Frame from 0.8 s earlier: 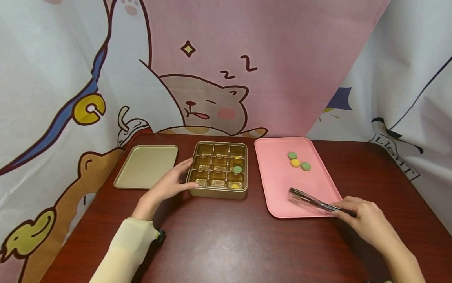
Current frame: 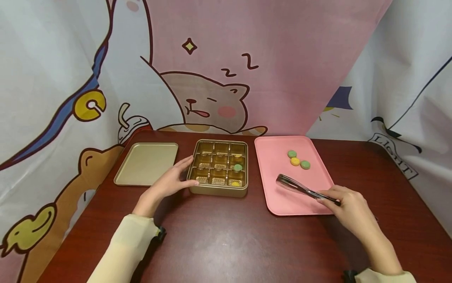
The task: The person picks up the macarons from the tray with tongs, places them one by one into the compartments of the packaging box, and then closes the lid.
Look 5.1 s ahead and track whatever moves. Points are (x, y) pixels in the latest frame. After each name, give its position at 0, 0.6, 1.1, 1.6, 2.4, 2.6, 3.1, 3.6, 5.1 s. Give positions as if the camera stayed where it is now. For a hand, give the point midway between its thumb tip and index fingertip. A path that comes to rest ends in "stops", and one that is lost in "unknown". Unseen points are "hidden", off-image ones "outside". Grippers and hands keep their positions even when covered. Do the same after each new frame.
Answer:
metal tongs: (308, 191) (275, 179) (249, 176) (243, 178) (288, 162) (306, 161) (326, 166) (323, 176) (316, 176)
green macaron: (282, 181) (252, 171) (226, 170) (217, 181) stops
right hand: (323, 198) (289, 186) (264, 181) (258, 182) (299, 171) (320, 170) (339, 176) (339, 184) (337, 192)

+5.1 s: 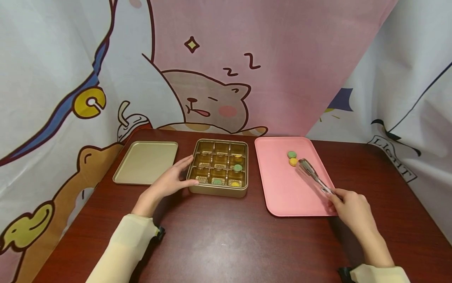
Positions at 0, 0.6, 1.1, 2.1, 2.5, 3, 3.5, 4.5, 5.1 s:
metal tongs: (316, 178) (304, 174) (290, 172) (257, 166) (246, 167) (245, 167) (251, 165) (274, 165) (286, 165)
green macaron: (304, 164) (289, 159) (273, 157) (240, 152) (228, 154) (220, 163) stops
right hand: (336, 193) (321, 191) (306, 186) (272, 178) (260, 178) (257, 179) (264, 176) (285, 174) (300, 174)

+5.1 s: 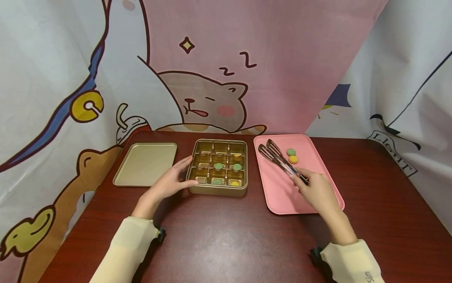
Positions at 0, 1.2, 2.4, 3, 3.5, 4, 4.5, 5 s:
metal tongs: (285, 164) (304, 168) (308, 170) (310, 172) stops
right hand: (298, 172) (317, 179) (322, 181) (325, 185) stops

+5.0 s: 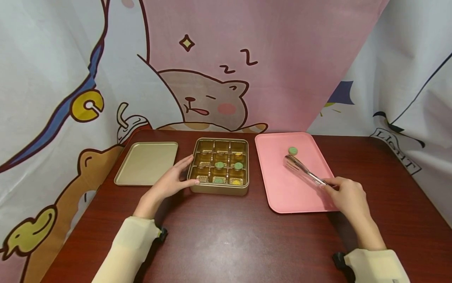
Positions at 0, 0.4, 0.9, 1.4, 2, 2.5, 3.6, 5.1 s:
metal tongs: (309, 173) (308, 171) (304, 170) (297, 166) (284, 161) (276, 159) (250, 152) (244, 152)
yellow macaron: (290, 160) (288, 159) (284, 155) (277, 152) (263, 148) (256, 146) (232, 141) (221, 153)
right hand: (330, 185) (328, 183) (323, 180) (316, 176) (301, 169) (292, 165) (266, 158) (258, 159)

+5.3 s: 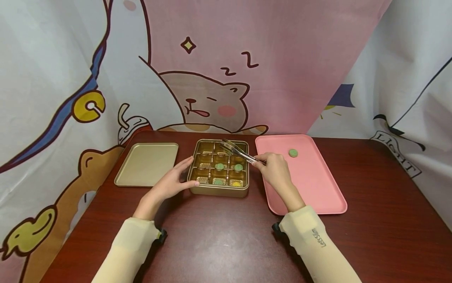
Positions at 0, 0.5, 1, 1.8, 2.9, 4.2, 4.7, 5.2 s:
metal tongs: (244, 154) (245, 153) (257, 153) (289, 155) (313, 165) (311, 168) (303, 170) (291, 170)
green macaron: (293, 153) (293, 153) (293, 153) (293, 153) (293, 153) (293, 154) (285, 155) (271, 156)
right hand: (258, 160) (260, 160) (271, 160) (306, 163) (329, 175) (328, 178) (322, 181) (310, 180)

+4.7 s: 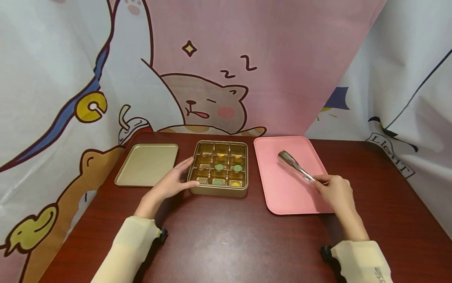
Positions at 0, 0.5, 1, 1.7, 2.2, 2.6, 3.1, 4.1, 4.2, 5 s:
metal tongs: (300, 169) (289, 169) (262, 169) (224, 174) (234, 171) (279, 167) (332, 177) (353, 201) stops
green macaron: (283, 156) (270, 156) (241, 156) (203, 165) (201, 181) stops
left hand: (201, 170) (200, 171) (200, 171) (200, 171) (200, 171) (200, 171) (201, 172) (153, 159) (142, 157) (123, 179)
right hand: (319, 180) (307, 180) (280, 178) (243, 182) (248, 180) (294, 176) (347, 186) unknown

